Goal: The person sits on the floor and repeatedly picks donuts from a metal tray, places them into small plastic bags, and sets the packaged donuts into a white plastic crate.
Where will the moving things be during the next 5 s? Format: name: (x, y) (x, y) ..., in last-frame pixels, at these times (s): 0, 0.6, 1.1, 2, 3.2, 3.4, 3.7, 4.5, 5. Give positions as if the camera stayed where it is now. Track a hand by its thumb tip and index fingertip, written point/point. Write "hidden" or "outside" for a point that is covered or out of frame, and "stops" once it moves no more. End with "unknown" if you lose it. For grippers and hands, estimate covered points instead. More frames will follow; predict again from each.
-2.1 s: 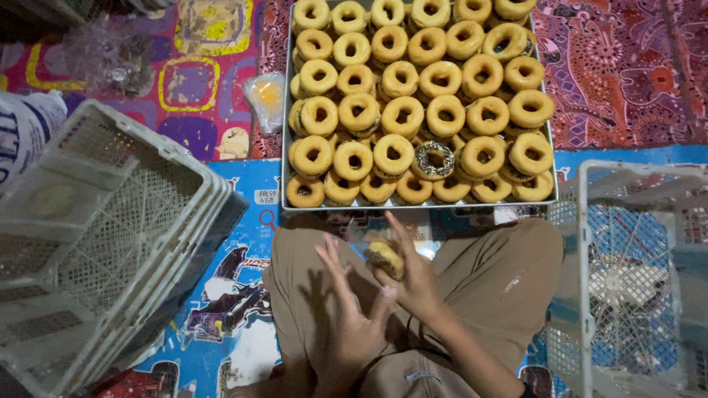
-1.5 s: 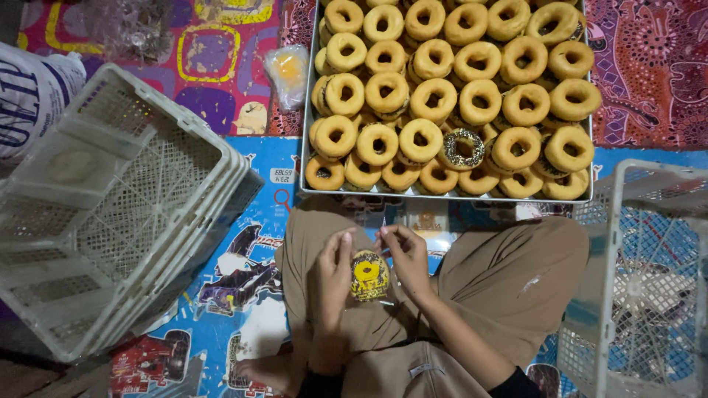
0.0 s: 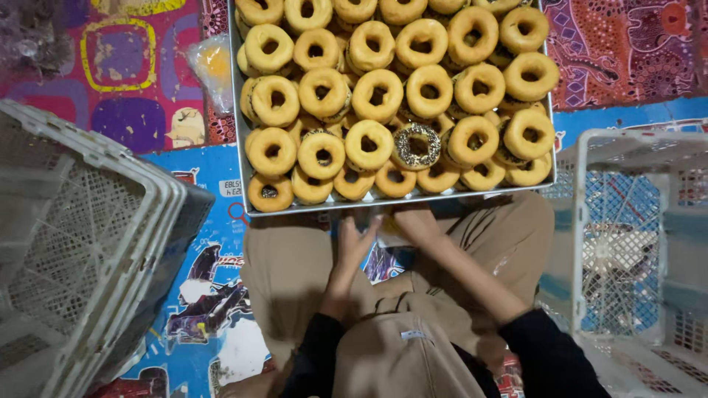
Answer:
chocolate sprinkled donut: (472, 140) (472, 140) (459, 150) (421, 272) (386, 264) (376, 259) (426, 348) (408, 348) (391, 336)
small clear bag with yellow logo: (389, 227) (424, 255) (332, 215) (359, 226) (376, 257) (369, 255) (420, 332) (407, 336) (408, 330)
left hand: (376, 222)/(362, 219) (424, 290)/(418, 245) (306, 204)/(316, 194) (341, 229)/(349, 203) (386, 263)/(394, 210) (383, 254)/(399, 211) (393, 280)/(410, 260) (394, 313)/(402, 300) (398, 325)/(408, 296)
right hand: (404, 224)/(404, 220) (433, 283)/(426, 263) (465, 163)/(456, 125) (424, 292)/(443, 264) (412, 288)/(420, 262) (426, 316)/(437, 320) (420, 309)/(415, 290) (417, 319)/(414, 302) (414, 348)/(410, 324)

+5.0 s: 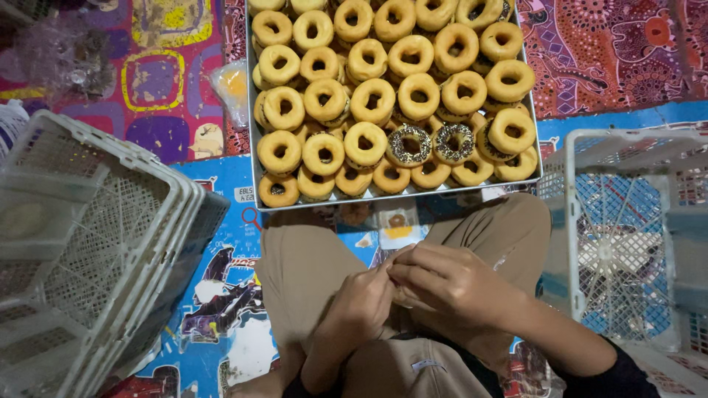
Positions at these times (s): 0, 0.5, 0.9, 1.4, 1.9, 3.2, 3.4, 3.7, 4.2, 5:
chocolate sprinkled donut: (380, 285) (366, 275) (361, 274) (355, 273) (349, 272) (349, 235) (373, 244) (360, 278) (340, 268) (330, 257)
small clear bag with yellow logo: (396, 282) (367, 267) (362, 266) (356, 265) (350, 264) (349, 235) (372, 242) (358, 280) (340, 265) (330, 259)
left hand: (390, 283)/(398, 258) (350, 256)/(361, 229) (376, 275)/(389, 237) (380, 282)/(395, 245) (334, 258)/(343, 232) (322, 254)/(313, 220) (356, 280)/(311, 245) (342, 243)/(351, 244) (316, 234)/(322, 238) (307, 266)/(308, 269)
right hand: (399, 292)/(394, 267) (502, 238)/(501, 225) (389, 291)/(382, 258) (394, 292)/(385, 264) (497, 223)/(502, 221) (397, 278)/(402, 222) (362, 259)/(393, 199) (359, 272)/(362, 233) (355, 228)/(345, 225) (347, 257)/(348, 267)

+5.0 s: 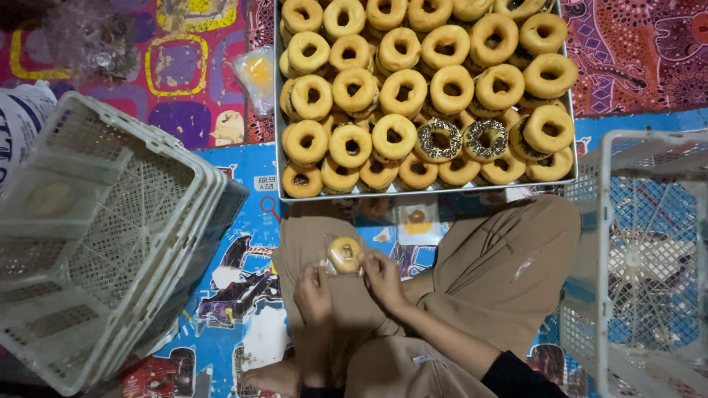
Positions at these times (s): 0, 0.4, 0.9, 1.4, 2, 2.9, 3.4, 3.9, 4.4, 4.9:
chocolate sprinkled donut: (345, 254) (361, 218) (350, 216) (339, 215) (339, 215) hidden hidden hidden hidden hidden
chocolate sprinkled donut: (550, 128) (550, 128) (550, 128) (550, 128) (550, 128) (550, 128) (550, 128) (553, 111) (479, 238) (409, 221)
small clear bag with yellow logo: (345, 256) (360, 219) (350, 217) (339, 215) (339, 215) hidden hidden hidden hidden hidden
small clear bag with yellow logo: hidden hidden hidden hidden hidden (413, 218) (464, 219) (385, 205) (387, 192) (406, 221)
left hand: (323, 262)/(323, 265) (345, 218)/(339, 223) (373, 213)/(359, 210) (426, 299)/(421, 287) (415, 301)/(410, 278) (396, 224)/(382, 211) (485, 263)/(496, 241) (365, 192)/(377, 189) (364, 188)/(381, 179) (384, 213)/(398, 180)
right hand: (363, 255)/(362, 265) (405, 271)/(409, 268) (435, 278)/(438, 275) (411, 281)/(415, 295) (410, 280)/(414, 278) (415, 200)/(412, 190) (461, 253)/(459, 229) (533, 120)/(583, 123) (479, 265)/(502, 217) (422, 256)/(431, 221)

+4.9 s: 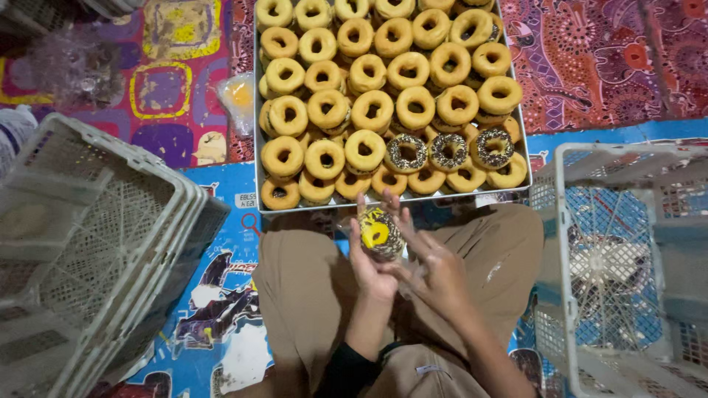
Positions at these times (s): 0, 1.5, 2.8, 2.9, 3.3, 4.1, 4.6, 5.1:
sprinkled donut in printed bag: (351, 223) (351, 223) (351, 223) (351, 223) (384, 242) (477, 297) (554, 277) (547, 179)
chocolate sprinkled donut: hidden hidden hidden hidden hidden (476, 288) (547, 265) (555, 177)
chocolate sprinkled donut: (379, 232) (349, 283) (316, 249) (320, 273) (346, 232) (488, 273) (566, 249) (578, 173)
small clear bag with yellow logo: hidden hidden hidden hidden hidden (476, 288) (547, 265) (555, 177)
small clear bag with yellow logo: (375, 231) (349, 277) (315, 252) (318, 275) (345, 232) (495, 271) (576, 248) (582, 172)
left hand: (355, 224)/(367, 194) (341, 264)/(353, 265) (298, 265)/(300, 270) (303, 279)/(301, 285) (336, 231)/(327, 234) (484, 309)/(467, 248) (518, 276)/(512, 239) (557, 317)/(573, 309)
right hand: (391, 263)/(397, 230) (452, 222)/(453, 211) (345, 257)/(345, 263) (340, 275)/(340, 282) (354, 226)/(361, 226) (468, 304)/(503, 266) (533, 281)/(581, 244) (557, 167)/(588, 159)

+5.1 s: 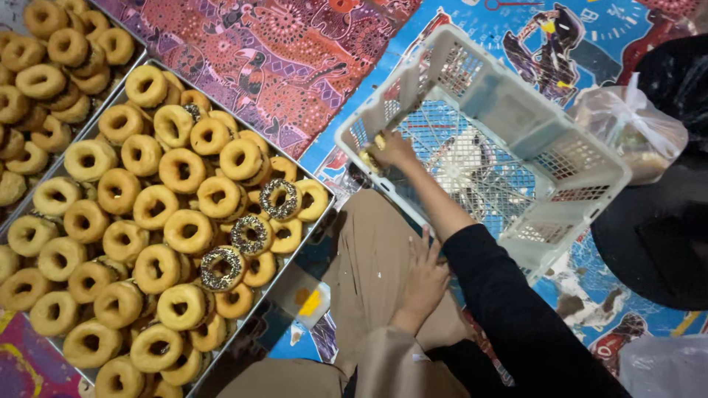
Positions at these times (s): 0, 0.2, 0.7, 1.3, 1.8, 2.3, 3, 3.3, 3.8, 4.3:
sprinkled donut in printed bag: (368, 161) (373, 167) (389, 163) (359, 203) stops
chocolate sprinkled donut: (375, 151) (382, 160) (395, 157) (376, 181) (376, 181) (376, 181) hidden hidden hidden hidden
chocolate sprinkled donut: (382, 142) (391, 149) (398, 153) (375, 183) stops
chocolate sprinkled donut: (280, 199) (280, 199) (280, 199) (280, 199) (280, 199) (280, 199) (303, 354) (247, 376) outside outside
small clear bag with yellow logo: (375, 151) (382, 160) (395, 157) (376, 181) (376, 181) (376, 181) hidden hidden hidden hidden
small clear bag with yellow logo: (382, 142) (391, 149) (398, 153) (375, 183) stops
small clear bag with yellow logo: hidden hidden hidden (300, 313) (287, 320) (279, 350) (250, 372) (229, 388) outside outside
left hand: (453, 274)/(457, 258) (469, 280)/(465, 273) (449, 305)/(450, 283) (318, 323)/(291, 319) (285, 323)/(284, 319) (252, 358)/(260, 336) (228, 393)/(233, 364) outside/(216, 360) (263, 387)/(278, 363) outside
right hand: (366, 148)/(380, 124) (384, 158)/(381, 131) (397, 144)/(383, 151) (283, 309)/(279, 297) (311, 317)/(303, 314) outside/(281, 379) (319, 370)/(307, 339) outside/(237, 375) outside outside

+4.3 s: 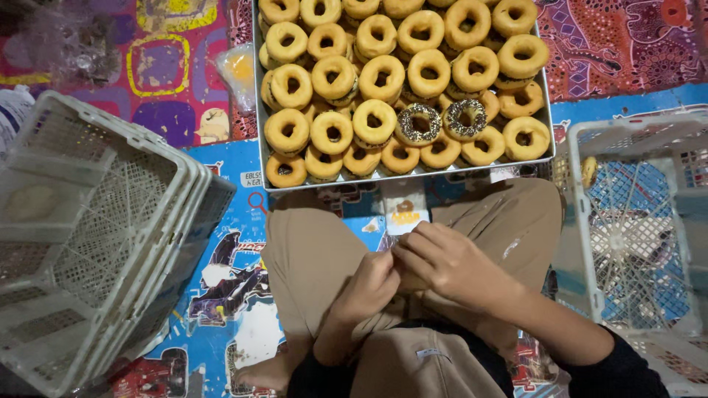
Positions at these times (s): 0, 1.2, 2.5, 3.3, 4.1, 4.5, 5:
chocolate sprinkled donut: (409, 282) (352, 278) hidden hidden hidden hidden (366, 197)
chocolate sprinkled donut: (465, 118) (465, 118) (465, 118) (465, 118) (470, 148) (372, 204) (408, 269)
small clear bag with yellow logo: (407, 277) (351, 275) hidden hidden hidden hidden (366, 197)
small clear bag with yellow logo: hidden hidden (400, 216) (352, 205) (354, 211) (362, 199) (403, 262)
left hand: (401, 264)/(395, 266) (323, 230)/(329, 236) (383, 205)/(369, 203) (332, 197)/(337, 191) (329, 204)/(342, 189) (355, 203)/(355, 173) (365, 227)/(396, 218)
right hand: (415, 279)/(400, 248) (369, 218)/(365, 232) (409, 210)/(407, 204) (435, 179)/(458, 156) (460, 166)/(490, 154) (380, 232)/(388, 190) (400, 247)/(394, 228)

